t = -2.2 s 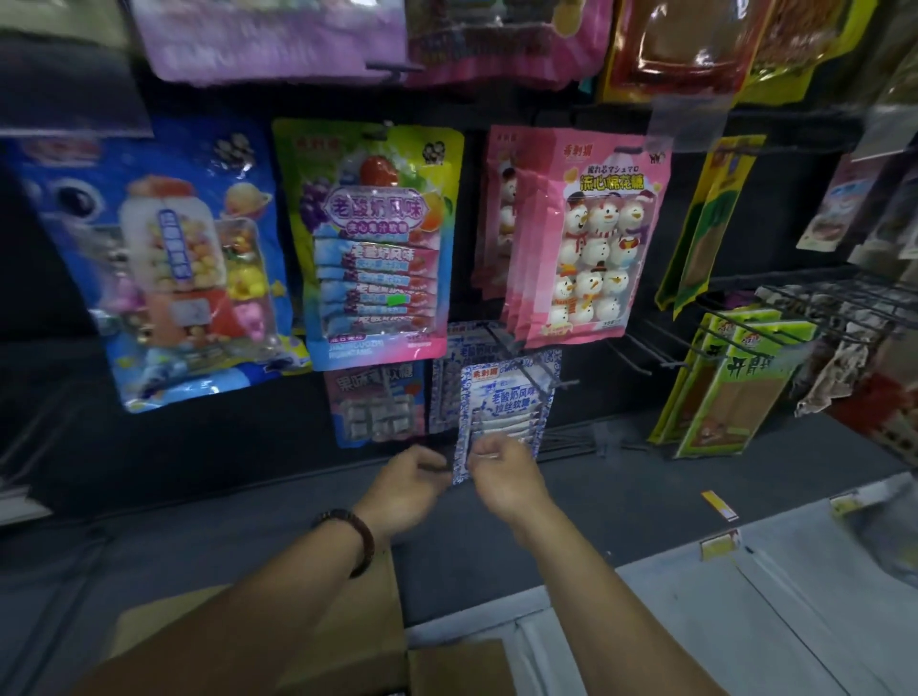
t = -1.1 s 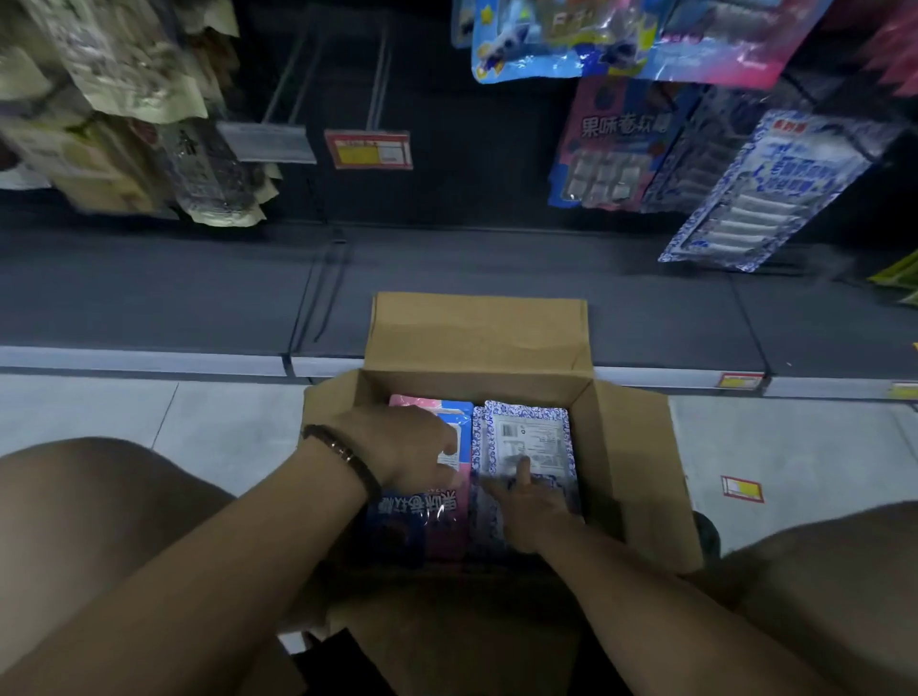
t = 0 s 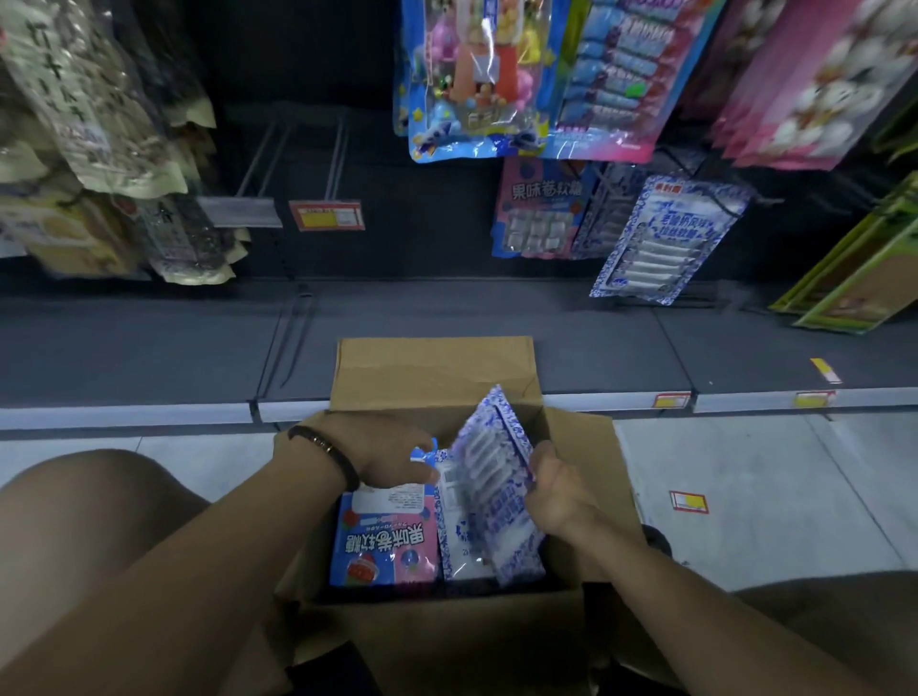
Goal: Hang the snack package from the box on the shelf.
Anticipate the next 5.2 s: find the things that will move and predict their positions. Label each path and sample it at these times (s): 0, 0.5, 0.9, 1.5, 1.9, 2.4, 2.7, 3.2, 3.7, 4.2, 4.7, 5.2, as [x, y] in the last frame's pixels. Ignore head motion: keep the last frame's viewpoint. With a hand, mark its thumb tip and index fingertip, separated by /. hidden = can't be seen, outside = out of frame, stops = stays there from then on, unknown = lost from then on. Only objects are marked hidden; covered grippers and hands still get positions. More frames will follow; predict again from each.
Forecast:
blue-and-white yogurt candy pack: [498, 485] [469, 461] [455, 395] [500, 380] [575, 382] [676, 318] [689, 292] [689, 292] [666, 261] [664, 249] stops
blue-and-white yogurt candy pack: [459, 524] [459, 524] [459, 524] [459, 524] [459, 524] [459, 524] [459, 524] [459, 524] [459, 524] [459, 524] [459, 524] [478, 509]
left hand: [436, 470]/[423, 453] [488, 438]/[494, 371] [454, 364]/[447, 356] [453, 306]/[467, 318] [535, 277]/[545, 313] [681, 216]/[653, 268] [705, 201]/[687, 229] [708, 196]/[659, 242] [669, 181]/[667, 197] [614, 283]/[607, 291] [446, 401]/[445, 402] [424, 456]/[423, 446]
right hand: [531, 487]/[533, 469] [513, 407]/[511, 405] [528, 384]/[525, 376] [565, 321]/[567, 304] [645, 303]/[652, 317] [767, 254]/[757, 286] [780, 233]/[764, 255] [776, 226]/[767, 245] [728, 234]/[736, 229] [669, 279]/[672, 296] [522, 362]/[519, 358] [489, 509]/[495, 501]

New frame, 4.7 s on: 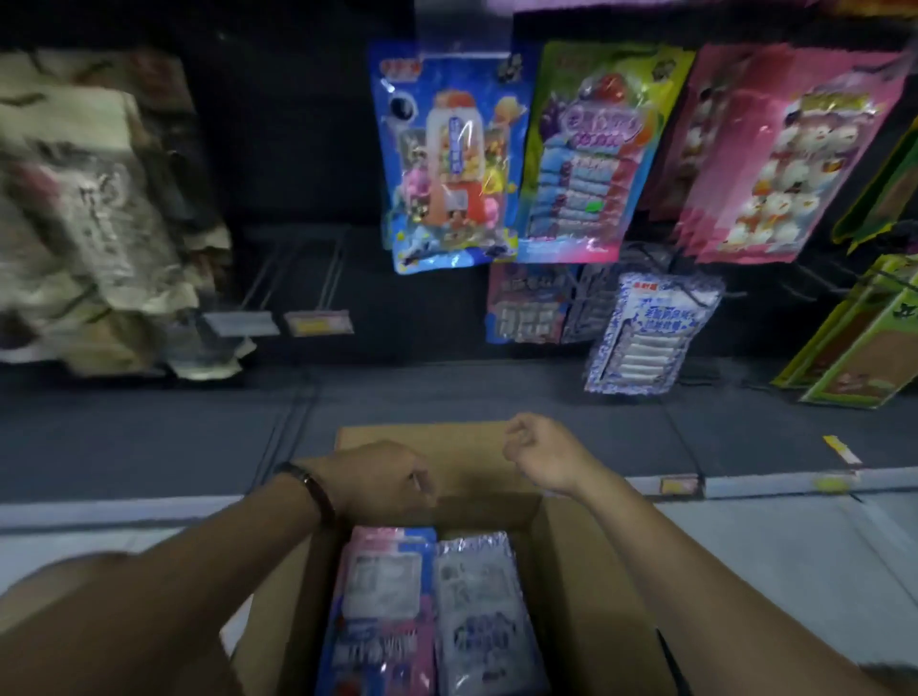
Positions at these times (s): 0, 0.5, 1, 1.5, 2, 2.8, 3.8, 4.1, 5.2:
blue-and-white yogurt candy pack: [485, 617] [474, 611] [478, 613] [475, 602] [481, 555] [414, 443] [468, 503] [472, 502] [679, 368]
left hand: [427, 496]/[428, 496] [406, 555]/[408, 542] [418, 535]/[415, 527] [422, 536]/[414, 528] [392, 556]/[375, 558] [420, 443]/[429, 429] [472, 460]/[472, 434] [450, 428]/[460, 422] [674, 309]/[664, 335]
right hand: [509, 450]/[506, 446] [486, 610]/[494, 599] [488, 614]/[505, 610] [479, 619]/[498, 616] [483, 540]/[487, 521] [424, 481]/[418, 461] [468, 452]/[479, 464] [539, 442]/[555, 449] [754, 322]/[750, 327]

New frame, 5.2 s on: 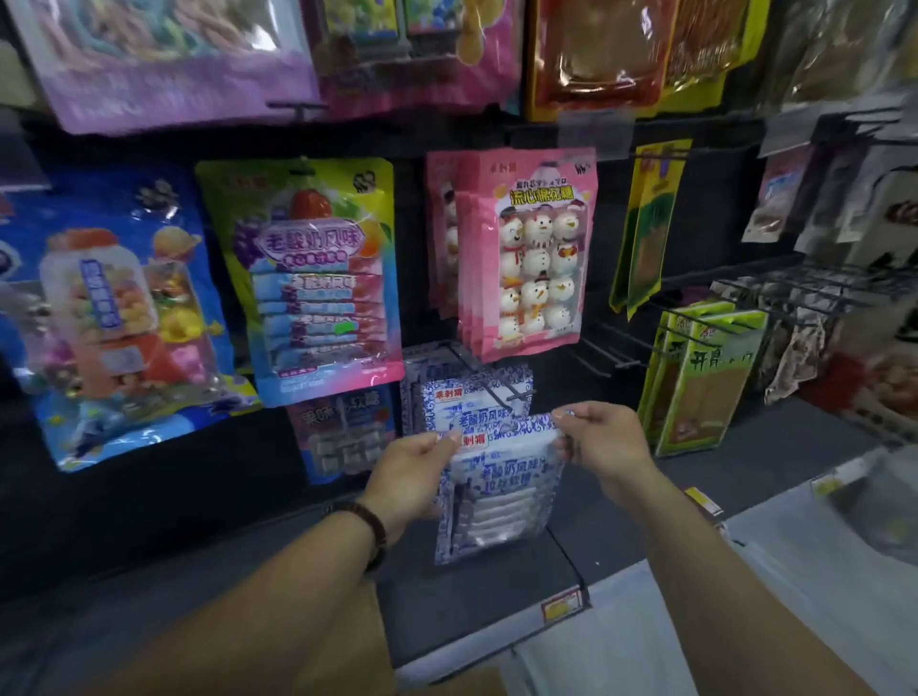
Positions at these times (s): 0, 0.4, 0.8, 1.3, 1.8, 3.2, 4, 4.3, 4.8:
blue-and-white yogurt candy pack: [499, 488] [507, 473] [492, 460] [481, 439] stops
left hand: [459, 429]/[462, 460] [463, 413]/[456, 433] [444, 397]/[442, 423] [433, 422]/[424, 442] outside outside outside outside outside
right hand: [555, 417]/[554, 424] [556, 392]/[558, 389] [531, 397]/[548, 384] [505, 450]/[515, 472] [370, 639]/[374, 671] outside outside outside outside

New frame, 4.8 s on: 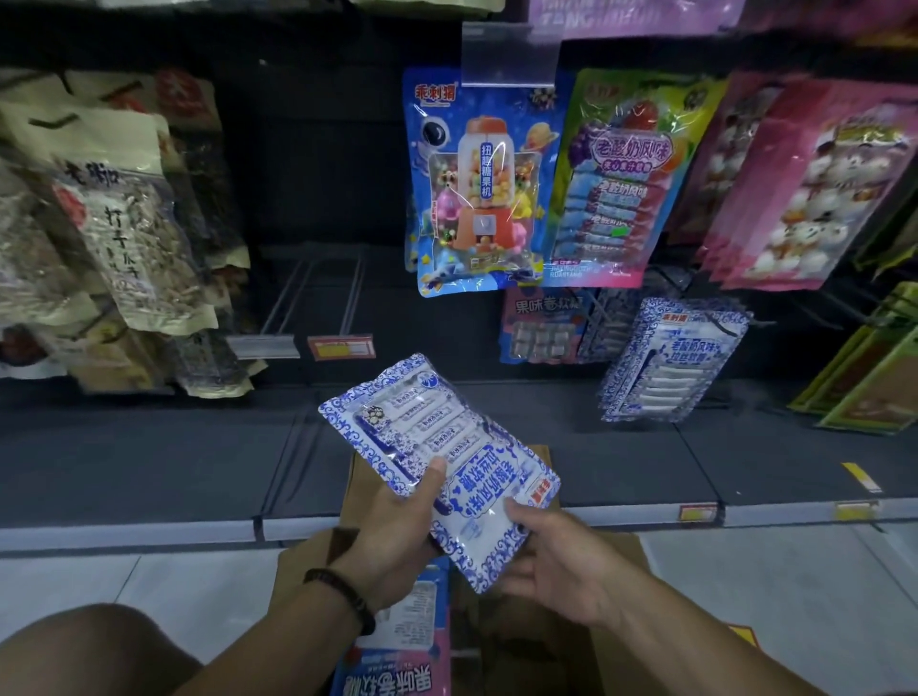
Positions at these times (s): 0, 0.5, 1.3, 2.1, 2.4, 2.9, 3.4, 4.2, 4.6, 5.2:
blue-and-white yogurt candy pack: [442, 466] [510, 480] [505, 499] [694, 406] [694, 400] [678, 382] [681, 371] stops
pink-and-blue fruit roll candy pack: [397, 639] [397, 639] [397, 639] [397, 639] [397, 639] [397, 639] [397, 639] [397, 639] [382, 653] [383, 641]
left hand: [446, 461]/[457, 458] [479, 473]/[454, 432] [480, 418]/[485, 443] [695, 341]/[662, 375] [691, 337]/[674, 366] [680, 318]/[674, 331] [637, 363]/[638, 376] [384, 576]/[375, 569] [365, 583]/[362, 577] [367, 570]/[379, 557]
right hand: [497, 504]/[485, 511] [530, 471]/[540, 485] [583, 433]/[599, 455] [779, 351]/[770, 365] [774, 339]/[765, 349] [753, 336]/[762, 339] [709, 384]/[701, 389] [463, 586]/[459, 593] [422, 671]/[430, 674] [409, 658]/[413, 661]

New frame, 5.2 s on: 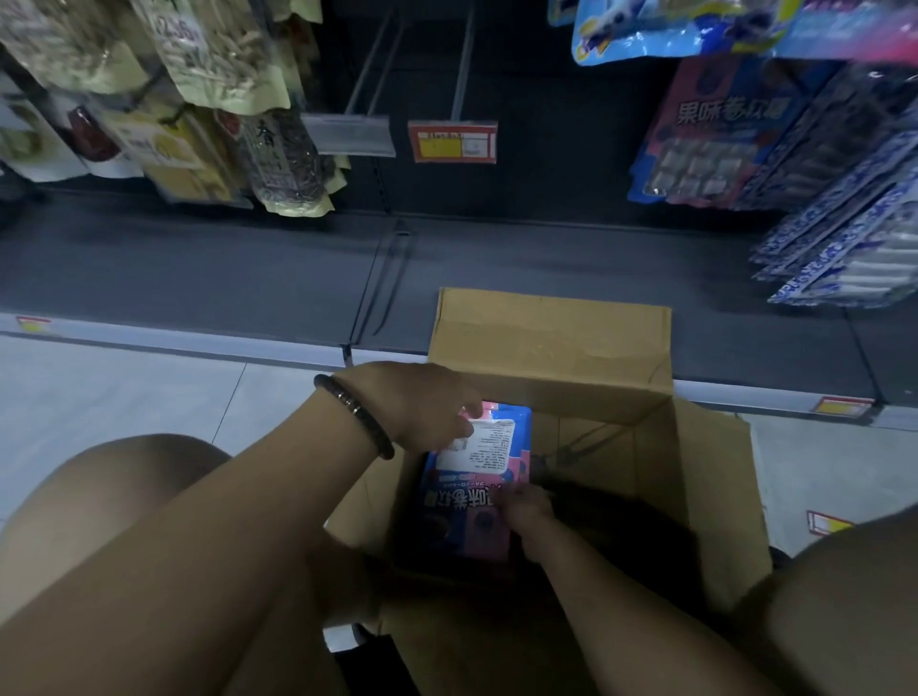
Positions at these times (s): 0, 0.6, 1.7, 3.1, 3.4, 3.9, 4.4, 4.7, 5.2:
pink-and-blue fruit roll candy pack: [476, 481] [584, 430] [614, 288] [768, 302] [781, 236] [757, 205] [748, 176] [754, 165] [754, 165]
pink-and-blue fruit roll candy pack: hidden [507, 413] [507, 413] [507, 413] [507, 413] [507, 413] [507, 413] [507, 413] [479, 483]
left hand: [470, 419]/[479, 406] [492, 389]/[486, 382] [584, 287]/[585, 273] [744, 187]/[749, 205] [764, 148]/[772, 164] [743, 114]/[750, 122] [726, 115]/[682, 131] [618, 289]/[610, 294] [493, 401]/[480, 389]
right hand: [491, 492]/[494, 493] [596, 400]/[584, 399] [650, 334]/[636, 347] [909, 192]/[882, 243] outside/[895, 184] [883, 158]/[873, 164] [737, 257]/[727, 268] [652, 264]/[648, 279] [515, 470]/[525, 482]

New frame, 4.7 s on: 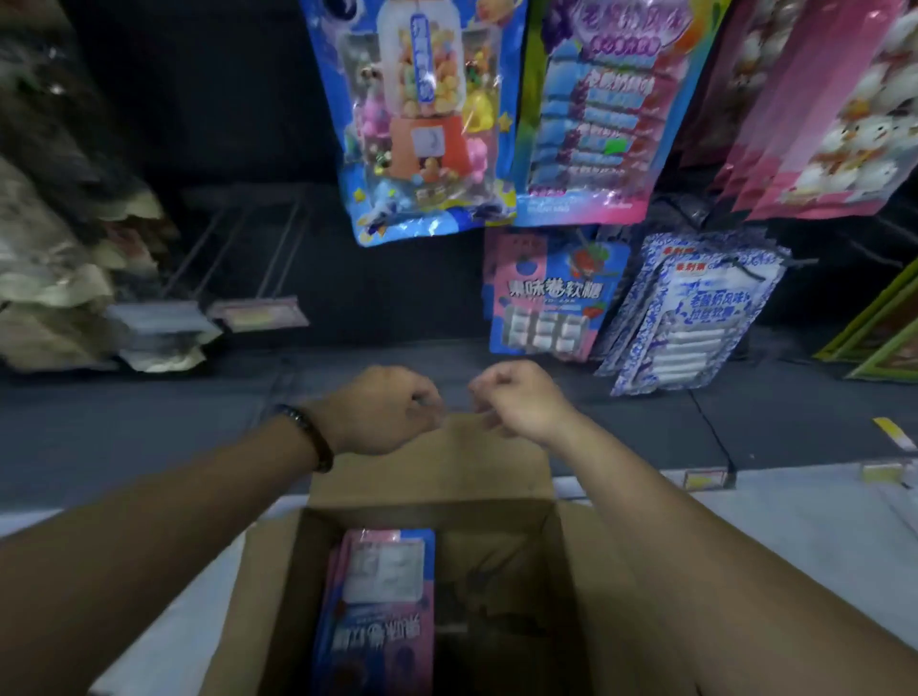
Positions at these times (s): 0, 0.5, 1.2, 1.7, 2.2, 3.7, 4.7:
pink-and-blue fruit roll candy pack: [380, 614] [349, 637] [333, 603] [405, 584] [438, 461] [587, 325] [565, 303]
left hand: [440, 416]/[439, 419] [327, 551]/[325, 535] [322, 542]/[305, 539] [352, 590]/[382, 514] [398, 426]/[414, 428] [536, 275]/[542, 280] [467, 395]/[457, 379]
right hand: [476, 385]/[472, 400] [410, 608]/[422, 621] [382, 604]/[387, 600] [443, 515]/[428, 518] [549, 389]/[508, 434] [643, 279]/[623, 302] [542, 376]/[539, 394]

